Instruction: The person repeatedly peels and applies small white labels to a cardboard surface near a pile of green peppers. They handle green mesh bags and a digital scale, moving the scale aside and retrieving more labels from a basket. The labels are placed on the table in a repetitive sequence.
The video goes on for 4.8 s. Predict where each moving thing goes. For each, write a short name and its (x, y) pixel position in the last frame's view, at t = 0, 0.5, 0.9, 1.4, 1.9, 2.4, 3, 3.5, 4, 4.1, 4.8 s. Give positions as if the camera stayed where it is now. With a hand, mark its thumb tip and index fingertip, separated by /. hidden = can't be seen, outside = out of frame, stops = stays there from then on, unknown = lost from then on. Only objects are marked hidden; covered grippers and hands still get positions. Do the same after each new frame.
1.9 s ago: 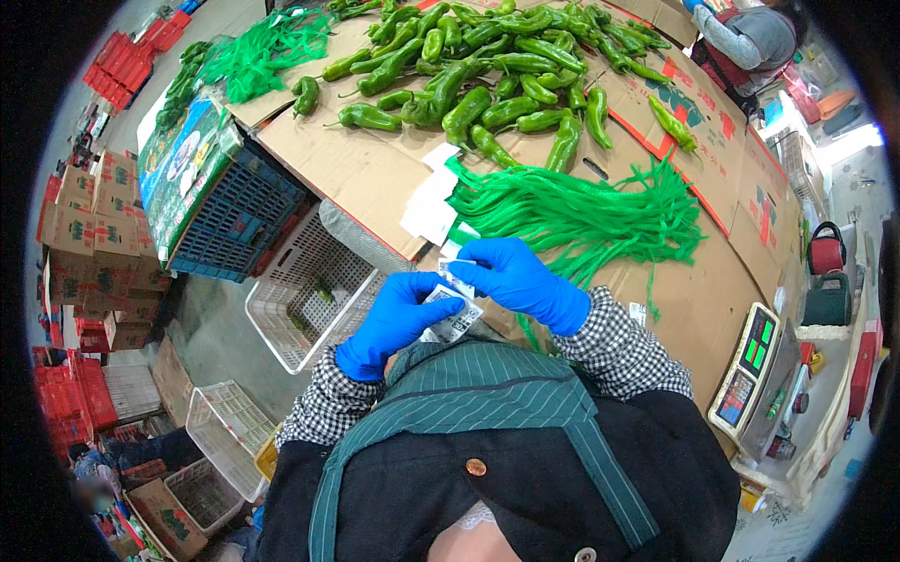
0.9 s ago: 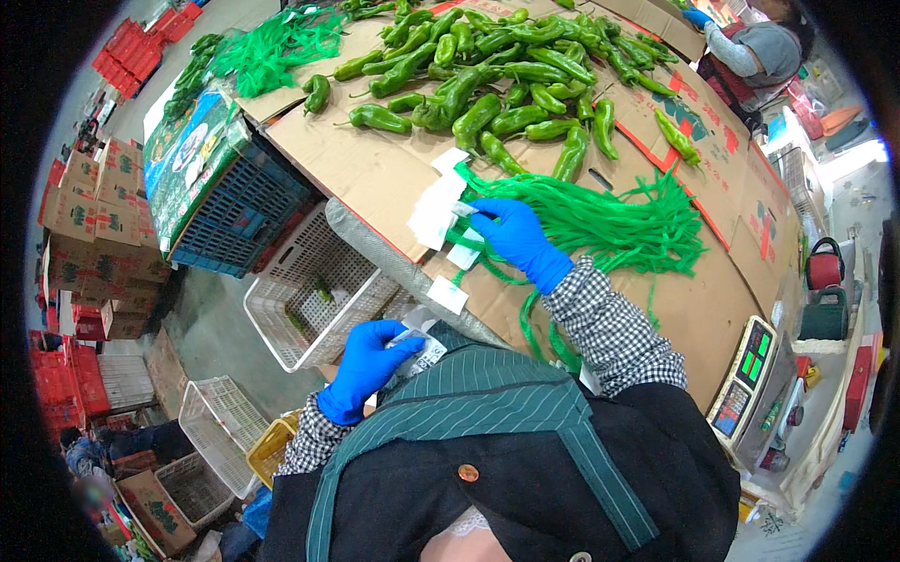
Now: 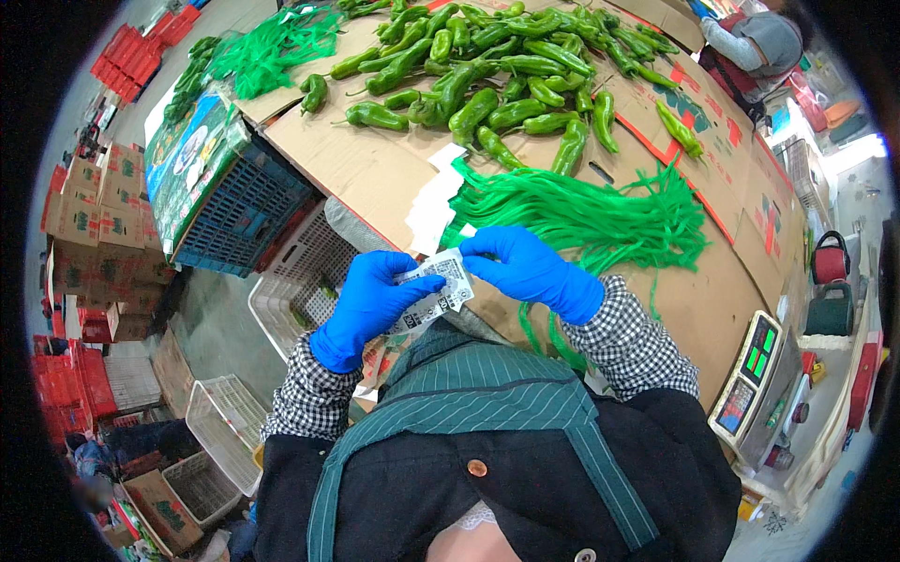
strip of white printed labels: (427, 302) (431, 301) (403, 308) (411, 348) (399, 350) (421, 300) (466, 341) (427, 299) (425, 300) (425, 301) (440, 305)
green mesh bag with white tag: (458, 261) (463, 260) (479, 265) (557, 346) stops
green mesh bag with white tag: hidden hidden hidden hidden (448, 225) (464, 220) (480, 167) (457, 250) (458, 264) (458, 265) (487, 263)
left hand: (437, 283)/(428, 279) (441, 276)/(433, 276) (420, 302)/(424, 290) (415, 332)/(418, 330) (397, 342)/(412, 314) (421, 290)/(419, 288) (450, 342)/(470, 325) (439, 281)/(425, 277) (435, 282)/(426, 278) (438, 280)/(425, 275) (438, 287)/(442, 281)
right hand: (467, 266)/(459, 255) (464, 273)/(458, 263) (470, 270)/(463, 254) (571, 325)/(564, 322) (450, 233)/(453, 223) (467, 228)/(465, 218) (488, 178)/(483, 179) (470, 258)/(460, 248) (471, 272)/(460, 261) (469, 279)/(460, 264) (483, 249)/(479, 246)

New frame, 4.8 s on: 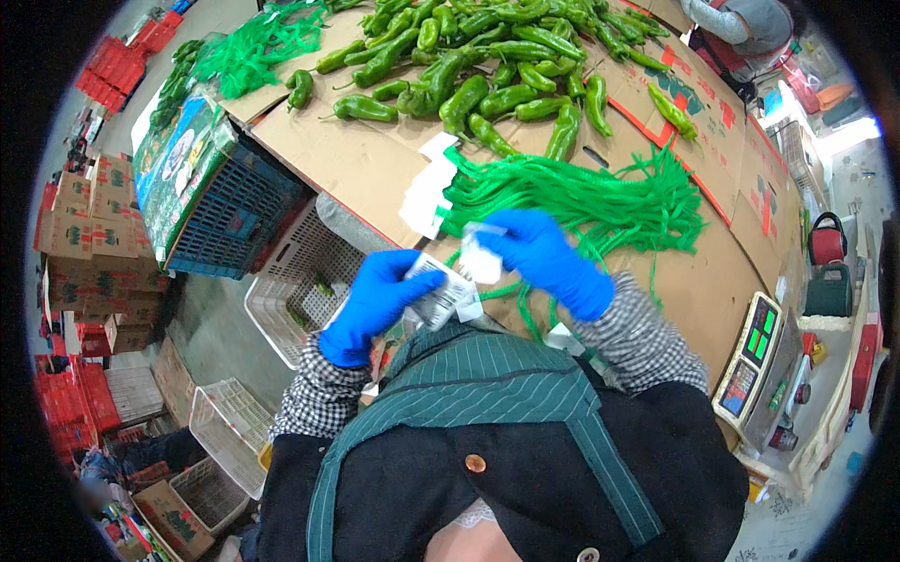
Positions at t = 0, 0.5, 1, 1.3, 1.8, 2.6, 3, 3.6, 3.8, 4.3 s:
strip of white printed labels: (439, 298) (414, 339) (449, 319) (453, 315) (453, 315) (463, 318) (401, 326) (434, 335) (425, 329) (409, 314)
green mesh bag with white tag: (472, 302) (470, 299) (473, 287) (475, 292) (474, 292) (473, 281) (559, 341) hidden hidden hidden
green mesh bag with white tag: hidden hidden hidden hidden hidden hidden hidden hidden (442, 234) (443, 214)
left hand: (436, 280)/(439, 274) (416, 333)/(429, 311) (458, 308)/(449, 299) (466, 304)/(456, 294) (466, 303)/(457, 292) (468, 311)/(474, 297) (405, 320)/(411, 302) (434, 335)/(439, 329) (425, 323)/(432, 316) (412, 304)/(424, 275)
right hand: (481, 239)/(476, 236) (483, 295)/(489, 282) (487, 297)/(475, 285) (489, 302)/(478, 289) (485, 307)/(472, 293) (473, 289)/(467, 280) (595, 309)/(592, 313) (448, 231)/(454, 217) (451, 238)/(459, 227) (443, 222)/(441, 208)

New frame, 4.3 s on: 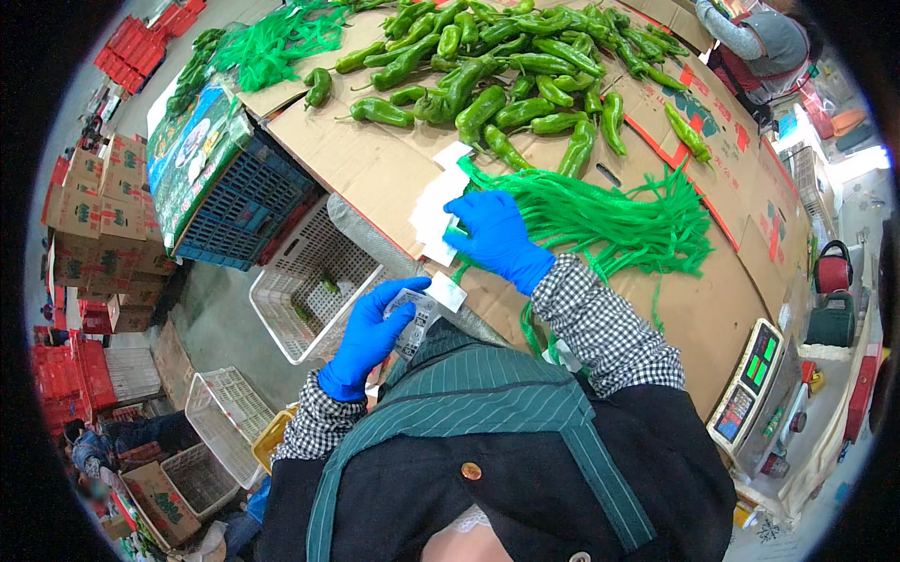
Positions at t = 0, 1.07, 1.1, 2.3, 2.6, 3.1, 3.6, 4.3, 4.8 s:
strip of white printed labels: (412, 322) (431, 301) (431, 301) (439, 315) (459, 321) (410, 327) (440, 347) (435, 298) (430, 298)
green mesh bag with white tag: (451, 225) (459, 265) (459, 265) (458, 263) (465, 272) (564, 351) hidden hidden hidden
green mesh bag with white tag: hidden hidden hidden hidden hidden hidden (454, 242) (464, 255) (462, 266)
left hand: (415, 312)/(429, 285) (440, 288)/(430, 281) (440, 288)/(429, 281) (438, 308)/(443, 293) (464, 312)/(468, 296) (408, 314)/(417, 297) (439, 345)/(443, 335) (435, 286)/(432, 284) (443, 286)/(434, 279)
right hand: (451, 232)/(449, 218) (468, 273)/(462, 261) (468, 275)/(462, 264) (461, 276)/(457, 261) (452, 276)/(450, 274) (537, 300)/(533, 291) (461, 249)/(464, 236) (476, 252)/(472, 246) (473, 272)/(467, 265)

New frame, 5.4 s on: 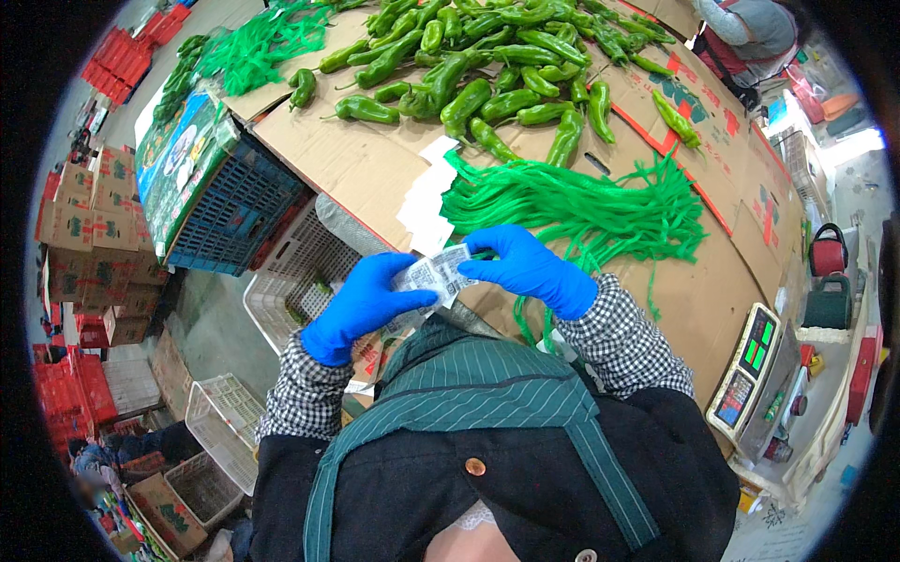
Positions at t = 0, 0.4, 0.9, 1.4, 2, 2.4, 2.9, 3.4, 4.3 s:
strip of white printed labels: (419, 288) (445, 323) (422, 352) (419, 354) (428, 302) (427, 303) (391, 306) (402, 326) (357, 199)
green mesh bag with white tag: (456, 264) (450, 266) (561, 338) hidden hidden hidden hidden hidden hidden
green mesh bag with white tag: hidden hidden hidden (454, 218) (453, 267) (450, 271) (473, 261) (560, 342) hidden
left hand: (428, 288)/(423, 279) (452, 303)/(455, 297) (425, 349)/(435, 336) (421, 348)/(423, 344) (441, 284)/(427, 280) (439, 281)/(427, 281) (407, 307)/(405, 292) (407, 321)/(409, 312) (365, 181)/(366, 181)
right hand: (462, 271)/(456, 255) (447, 279)/(444, 266) (518, 265)/(508, 260) (461, 231)/(458, 225) (464, 276)/(457, 265) (460, 283)/(453, 273) (468, 267)/(462, 258) (557, 306)/(545, 302) (547, 324)/(555, 318)

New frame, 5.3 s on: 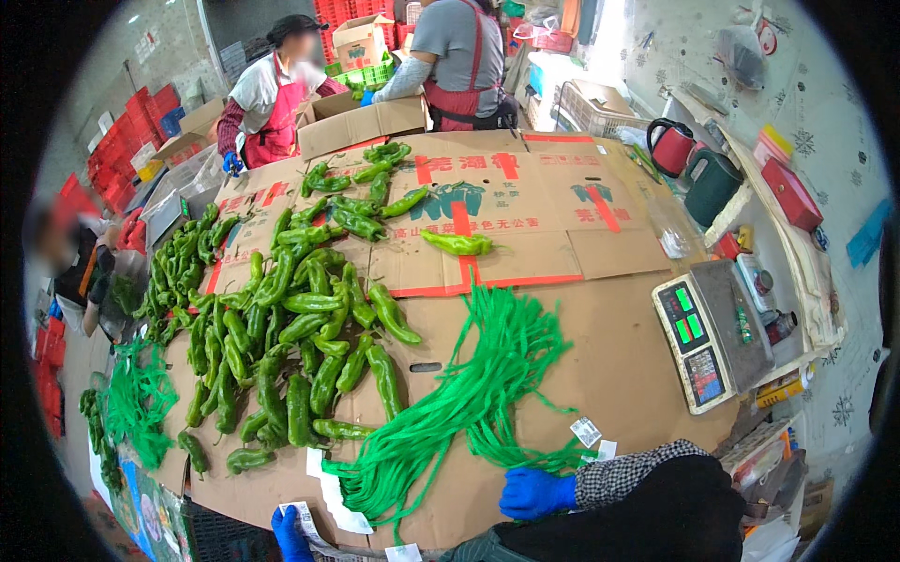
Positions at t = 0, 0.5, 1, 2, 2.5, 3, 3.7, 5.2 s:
strip of white printed labels: (304, 524) (318, 532) (320, 525) (324, 528) (324, 526) (325, 530) outside outside
left hand: (292, 510)/(294, 506) (297, 508)/(297, 504) (302, 505)/(303, 502) (298, 501)/(302, 499) (296, 498)/(299, 495) (295, 498)/(298, 493) outside/(328, 558) outside
right hand: (507, 513)/(512, 507) (511, 507)/(516, 502) (511, 503)/(516, 497) (510, 504)/(516, 498) (509, 501)/(515, 495) (508, 501)/(517, 495) (492, 528)/(492, 520) (384, 516)/(383, 500)

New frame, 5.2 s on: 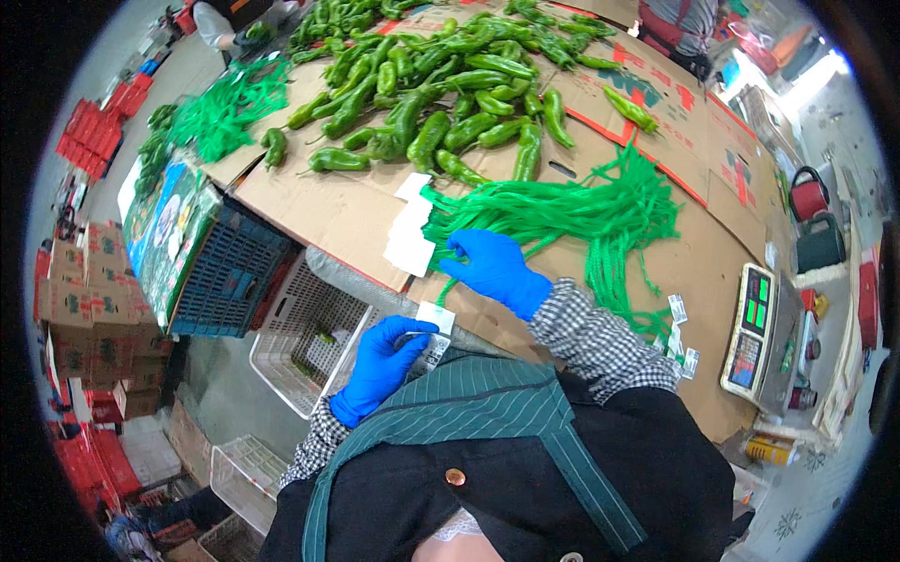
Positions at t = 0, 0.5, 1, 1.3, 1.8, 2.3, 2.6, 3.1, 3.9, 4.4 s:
strip of white printed labels: (426, 353) (425, 360) (420, 331) (427, 335) (425, 334) (425, 335) (429, 335) (450, 341) (413, 361) (422, 340)
green mesh bag with white tag: (440, 253) (443, 241) (451, 300) (451, 300) (448, 300) (448, 301) (453, 305) (448, 305) hidden hidden
left hand: (424, 339)/(430, 328) (420, 354)/(427, 331) (423, 322)/(410, 326) (435, 326)/(424, 320) (436, 320)/(427, 321) (435, 318)/(425, 321) (438, 319)/(429, 318) (453, 342)/(455, 334) (412, 353)/(410, 346) (425, 330)/(415, 329)
right hand: (448, 266)/(454, 253) (450, 257)/(451, 253) (464, 305)/(452, 293) (466, 311)/(452, 298) (464, 311)/(450, 300) (463, 313)/(450, 302) (454, 323)/(444, 308) (446, 307)/(445, 311) (445, 310)/(443, 303) (450, 317)/(443, 305)

